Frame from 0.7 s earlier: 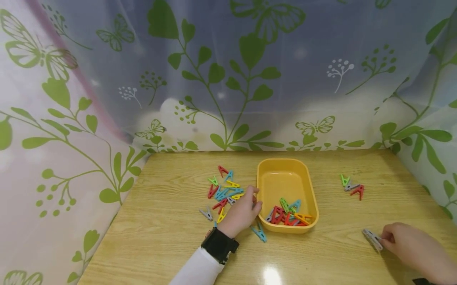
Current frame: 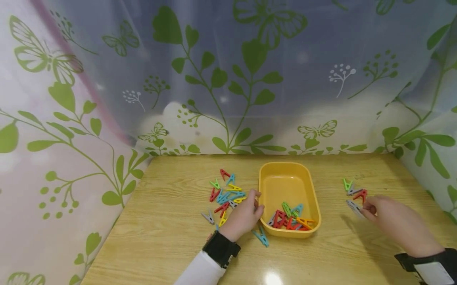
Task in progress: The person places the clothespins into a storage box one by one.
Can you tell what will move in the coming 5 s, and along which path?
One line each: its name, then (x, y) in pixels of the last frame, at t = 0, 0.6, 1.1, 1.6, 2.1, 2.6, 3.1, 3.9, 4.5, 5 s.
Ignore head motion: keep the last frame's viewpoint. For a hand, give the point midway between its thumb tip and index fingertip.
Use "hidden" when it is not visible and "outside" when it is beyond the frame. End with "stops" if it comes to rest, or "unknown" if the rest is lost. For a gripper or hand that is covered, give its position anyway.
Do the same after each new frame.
gray clothespin: (355, 208) (308, 197) (284, 207) (281, 212) (280, 213) (278, 215) (277, 212) (269, 212) stops
right hand: (357, 210) (311, 198) (288, 205) (285, 210) (284, 211) (283, 212) (282, 211) (312, 186) (356, 196) (360, 199)

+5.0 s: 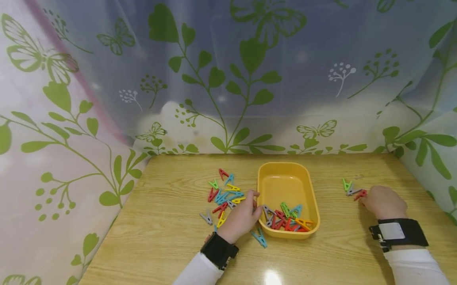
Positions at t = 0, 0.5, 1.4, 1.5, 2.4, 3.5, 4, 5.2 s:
red clothespin: (361, 195) (366, 191) (308, 186) (303, 190) (291, 209) (293, 198) stops
right hand: (360, 200) (368, 198) (311, 193) (307, 195) (296, 208) (328, 183) (345, 185) (355, 193)

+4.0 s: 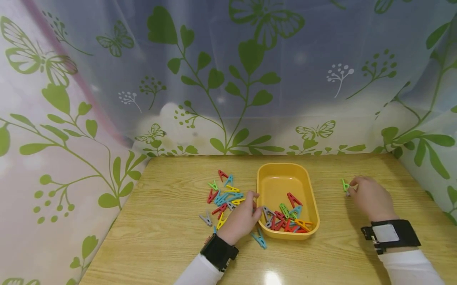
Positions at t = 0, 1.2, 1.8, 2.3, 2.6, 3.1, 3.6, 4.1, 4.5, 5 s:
gray clothespin: (348, 194) (351, 194) (350, 182) (313, 185) (300, 195) (293, 205) (293, 208) (290, 203) stops
right hand: (344, 185) (354, 193) (351, 185) (317, 188) (304, 196) (297, 204) (297, 205) (297, 203) (311, 190) (340, 183)

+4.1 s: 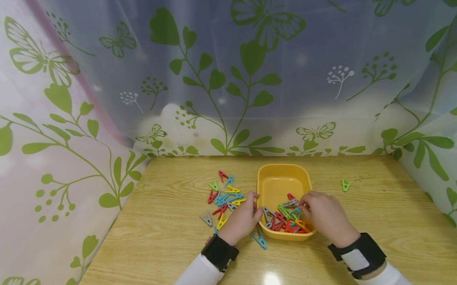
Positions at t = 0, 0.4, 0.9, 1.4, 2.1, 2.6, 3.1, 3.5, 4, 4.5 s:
green clothespin: (346, 186) (346, 186) (346, 186) (346, 186) (347, 187) (346, 190) (325, 175) (297, 190) (288, 204) (286, 209)
right hand: (297, 204) (311, 191) (340, 184) (348, 183) (349, 184) (347, 188) (326, 179) (300, 191) (292, 205) (288, 209)

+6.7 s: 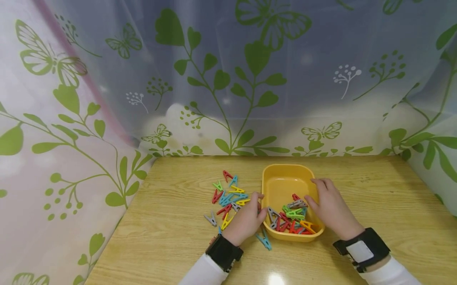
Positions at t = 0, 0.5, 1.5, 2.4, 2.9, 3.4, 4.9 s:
light blue clothespin: (265, 241) (265, 241) (265, 241) (262, 239) (252, 206) (282, 213) (273, 216)
left hand: (264, 199) (264, 199) (256, 229) (253, 233) (245, 205) (270, 209) (258, 202)

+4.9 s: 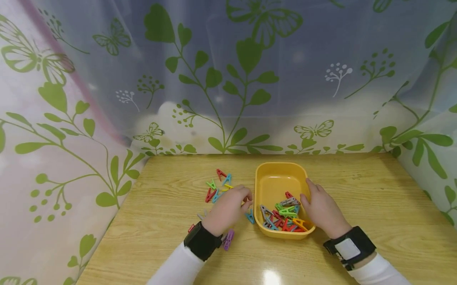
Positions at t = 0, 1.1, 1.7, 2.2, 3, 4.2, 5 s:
blue clothespin: (251, 217) (248, 219) (242, 199) (260, 200) (272, 214) (265, 214) (265, 214)
left hand: (251, 201) (243, 214) (238, 198) (253, 199) (263, 211) (249, 202) (233, 228)

